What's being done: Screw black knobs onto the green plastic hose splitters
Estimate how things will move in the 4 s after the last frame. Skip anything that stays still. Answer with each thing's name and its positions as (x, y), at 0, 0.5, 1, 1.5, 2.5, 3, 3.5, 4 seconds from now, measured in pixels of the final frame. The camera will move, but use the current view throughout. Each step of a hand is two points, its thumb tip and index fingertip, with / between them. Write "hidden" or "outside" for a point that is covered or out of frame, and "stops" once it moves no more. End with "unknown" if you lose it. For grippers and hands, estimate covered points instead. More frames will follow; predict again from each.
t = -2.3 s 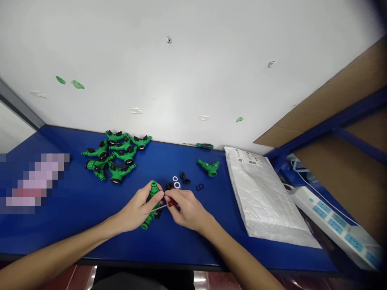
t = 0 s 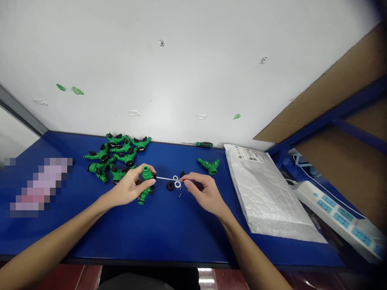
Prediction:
green plastic hose splitter: (146, 183) (146, 183) (146, 185) (147, 186) (152, 194) (156, 197) stops
red-handled screwdriver: (183, 180) (183, 180) (183, 181) (184, 181) (183, 179) (181, 192) stops
small black knob: (154, 176) (154, 176) (155, 177) (155, 180) (161, 185) (166, 190) stops
left hand: (155, 179)/(154, 177) (155, 179)/(153, 176) (156, 181)/(154, 177) (156, 183)/(155, 180) (163, 189)/(160, 185) (169, 193)/(166, 190) stops
right hand: (184, 180)/(179, 185) (184, 179)/(180, 185) (182, 180)/(183, 187) (182, 179)/(183, 184) (178, 181)/(177, 185) (170, 191)/(172, 200) (169, 191)/(171, 200) (171, 189)/(174, 198)

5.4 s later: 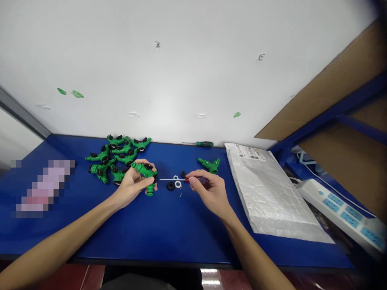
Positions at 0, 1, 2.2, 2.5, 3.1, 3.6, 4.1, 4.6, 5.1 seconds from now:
green plastic hose splitter: (146, 176) (147, 178) (149, 181) (149, 181) (148, 181) (145, 178) (157, 188) stops
red-handled screwdriver: (188, 180) (185, 185) (187, 184) (186, 184) (186, 184) (184, 187) (180, 189) (175, 196) (178, 188)
small black knob: (149, 167) (151, 170) (154, 174) (153, 174) (153, 174) (150, 171) hidden hidden hidden
left hand: (155, 176)/(149, 167) (158, 182)/(151, 170) (159, 185)/(154, 174) (159, 185)/(154, 174) (158, 185)/(153, 173) (155, 180)/(152, 170) (165, 192)/(166, 181) (169, 193)/(167, 180) (169, 192)/(165, 177)
right hand: (189, 177)/(185, 180) (182, 183)/(186, 194) (186, 178)/(188, 189) (186, 180)/(185, 184) (186, 180)/(185, 184) (183, 184)/(184, 193) (166, 191)/(166, 197) (172, 194)/(169, 200) (171, 190)/(173, 202)

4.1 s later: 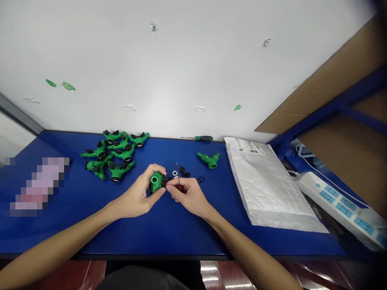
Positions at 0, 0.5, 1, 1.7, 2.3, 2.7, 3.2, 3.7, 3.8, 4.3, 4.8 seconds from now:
green plastic hose splitter: (156, 184) (157, 183) (157, 182) (160, 193) (154, 179) (153, 179) (153, 182) stops
red-handled screwdriver: (180, 184) (175, 192) (178, 184) (176, 183) (177, 190) (176, 192) (177, 184) (176, 189) (176, 188) (176, 185) (176, 189)
small black knob: hidden hidden hidden hidden (159, 171) (158, 172) (158, 175) (160, 175) (160, 176) (159, 177) (161, 179)
left hand: (164, 188)/(165, 177) (168, 189)/(166, 175) (168, 188)/(163, 173) (162, 196)/(172, 188) (167, 184)/(160, 171) (166, 183)/(158, 171) (166, 186)/(158, 174) (168, 188)/(160, 175) (169, 190)/(161, 176) (166, 188)/(160, 177) (167, 191)/(162, 179)
right hand: (166, 186)/(165, 193) (171, 189)/(169, 195) (170, 185)/(173, 197) (169, 191)/(172, 199) (173, 186)/(167, 191) (171, 188)/(167, 192) (169, 185)/(171, 195) (172, 188)/(170, 193) (172, 188)/(171, 193) (168, 187)/(170, 194) (169, 189)/(170, 198)

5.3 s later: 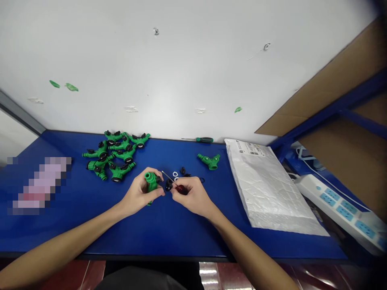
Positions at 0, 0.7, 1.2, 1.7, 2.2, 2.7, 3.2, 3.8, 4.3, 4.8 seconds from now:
green plastic hose splitter: (152, 183) (153, 193) (152, 192) (150, 192) (150, 193) (151, 193) (151, 192) stops
red-handled screwdriver: (178, 188) (176, 191) (175, 183) (175, 184) (176, 184) (173, 185) (172, 183) (172, 182) (170, 182) (185, 176)
small black knob: (158, 179) (163, 188) (162, 186) (161, 186) (160, 186) (162, 185) (161, 186) (162, 186) (161, 185) (159, 184)
left hand: (166, 189)/(162, 180) (170, 193)/(165, 191) (168, 189)/(163, 190) (167, 189)/(163, 188) (168, 188)/(162, 187) (169, 191)/(165, 185) (168, 190)/(164, 186) (167, 190)/(162, 185) (167, 189)/(162, 185) (166, 185)/(160, 182)
right hand: (174, 191)/(176, 198) (173, 189)/(170, 195) (166, 186)/(171, 194) (166, 187)/(171, 193) (166, 187)/(170, 192) (166, 186)/(169, 193) (166, 185)/(169, 192) (166, 184)/(168, 191) (166, 183)/(169, 190) (177, 177)/(180, 183)

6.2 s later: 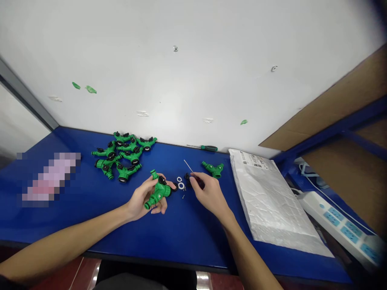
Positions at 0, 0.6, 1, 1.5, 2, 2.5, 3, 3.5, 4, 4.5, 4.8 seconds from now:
green plastic hose splitter: (158, 192) (158, 190) (158, 190) (158, 190) (156, 188) (158, 188) (157, 185) (169, 203) (163, 198) (160, 191) (185, 198)
red-handled screwdriver: (195, 176) (190, 187) (191, 187) (190, 187) (191, 184) (193, 182) (189, 186) (183, 196) (188, 192) (188, 189) (185, 189)
small black knob: (162, 180) (163, 181) (164, 181) (164, 182) (162, 181) (163, 181) (162, 179) (174, 191) (175, 190) (176, 190) (173, 192)
left hand: (161, 178)/(165, 181) (163, 175)/(164, 180) (162, 175)/(165, 180) (164, 177)/(164, 182) (162, 175)/(162, 180) (165, 176)/(163, 182) (164, 174)/(161, 179) (175, 188)/(172, 191) (172, 184)/(169, 187) (166, 193)/(166, 183) (173, 199)/(173, 191)
right hand: (191, 178)/(187, 179) (189, 186)/(186, 191) (189, 186)/(187, 192) (187, 185)/(188, 190) (190, 180)/(192, 190) (193, 182)/(193, 179) (190, 188)/(186, 189) (172, 195)/(173, 197) (178, 190)/(177, 195) (180, 189)/(175, 186) (176, 191)/(170, 190)

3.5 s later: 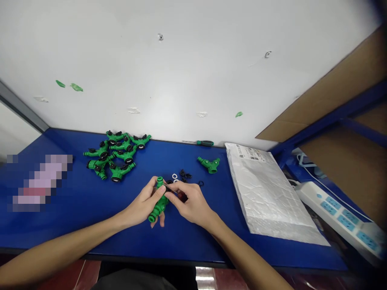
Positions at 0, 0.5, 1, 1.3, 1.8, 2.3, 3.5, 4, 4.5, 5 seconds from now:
green plastic hose splitter: (160, 201) (153, 196) (152, 189) (175, 195) stops
red-handled screwdriver: (176, 193) (181, 188) (181, 185) (178, 186) (178, 192) (176, 190) (193, 182) (192, 185) stops
small black knob: (167, 188) (168, 188) (168, 187) (165, 190) (163, 192) (163, 190) (154, 182) (154, 182) (151, 177) (154, 182)
left hand: (167, 185)/(166, 189) (164, 181)/(162, 185) (159, 190)/(160, 180) (165, 197)/(165, 189) (166, 197)/(161, 197) (166, 197)/(160, 195) (157, 188)/(150, 187) (156, 189)/(149, 187) (154, 185)/(147, 183) (158, 188)/(152, 187)
right hand: (165, 192)/(166, 195) (170, 187)/(170, 192) (172, 186)/(168, 184) (168, 189)/(163, 187) (166, 191)/(160, 191) (164, 190)/(160, 189) (195, 173)/(192, 181) (195, 176)/(190, 185) (186, 183)/(187, 191) (191, 181)/(189, 181)

